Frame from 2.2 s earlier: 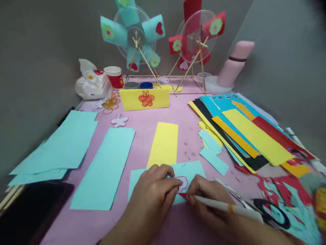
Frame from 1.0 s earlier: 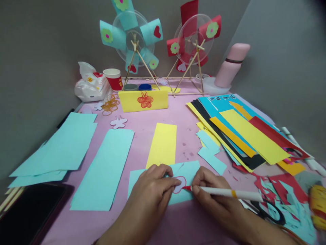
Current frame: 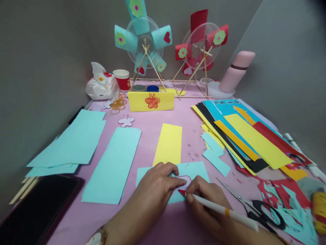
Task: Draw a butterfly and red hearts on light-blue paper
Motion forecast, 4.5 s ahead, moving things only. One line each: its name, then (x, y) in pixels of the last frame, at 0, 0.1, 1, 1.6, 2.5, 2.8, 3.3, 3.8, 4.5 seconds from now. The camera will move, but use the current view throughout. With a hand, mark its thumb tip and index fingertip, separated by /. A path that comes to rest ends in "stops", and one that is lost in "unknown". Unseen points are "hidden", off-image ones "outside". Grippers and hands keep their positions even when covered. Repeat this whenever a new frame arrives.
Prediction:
white marker with red tip: (220, 209) (220, 209) (223, 209) (220, 212) (220, 216) (220, 216) (220, 219) (219, 221) (215, 221)
right hand: (190, 194)/(191, 204) (190, 194)/(191, 204) (193, 193)/(194, 204) (193, 195)/(192, 205) (192, 198)/(191, 207) (192, 196)/(191, 206) (191, 200)/(190, 209) (189, 202)/(187, 208) (186, 202)/(185, 210)

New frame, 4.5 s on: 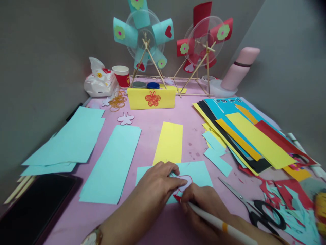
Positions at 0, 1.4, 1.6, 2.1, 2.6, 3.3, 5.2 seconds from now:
white marker with red tip: (217, 223) (231, 209) (221, 213) (215, 221) (251, 209) (243, 189) (187, 174)
pale lilac paper butterfly template: (184, 182) (185, 182) (184, 182) (185, 184) (183, 182) (175, 183) hidden
left hand: (184, 186)/(190, 190) (183, 185)/(190, 192) (181, 183)/(189, 190) (179, 187)/(189, 184) (172, 182)/(183, 178) (191, 203)/(189, 189) unknown
right hand: (187, 203)/(185, 210) (197, 192)/(200, 204) (192, 200)/(194, 210) (190, 208)/(190, 221) (211, 187)/(212, 192) (210, 174)/(211, 185) (166, 182)/(182, 192)

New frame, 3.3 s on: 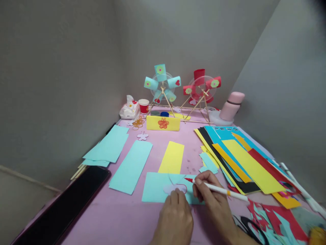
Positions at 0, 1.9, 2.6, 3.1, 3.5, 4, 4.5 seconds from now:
white marker with red tip: (217, 189) (182, 177) (180, 178) (178, 177) (177, 176) (181, 173) (183, 188)
right hand: (196, 177)/(198, 187) (168, 181)/(178, 191) (166, 183)/(176, 192) (165, 181)/(176, 190) (163, 180)/(173, 190) (167, 176)/(171, 187) (166, 188)/(164, 196)

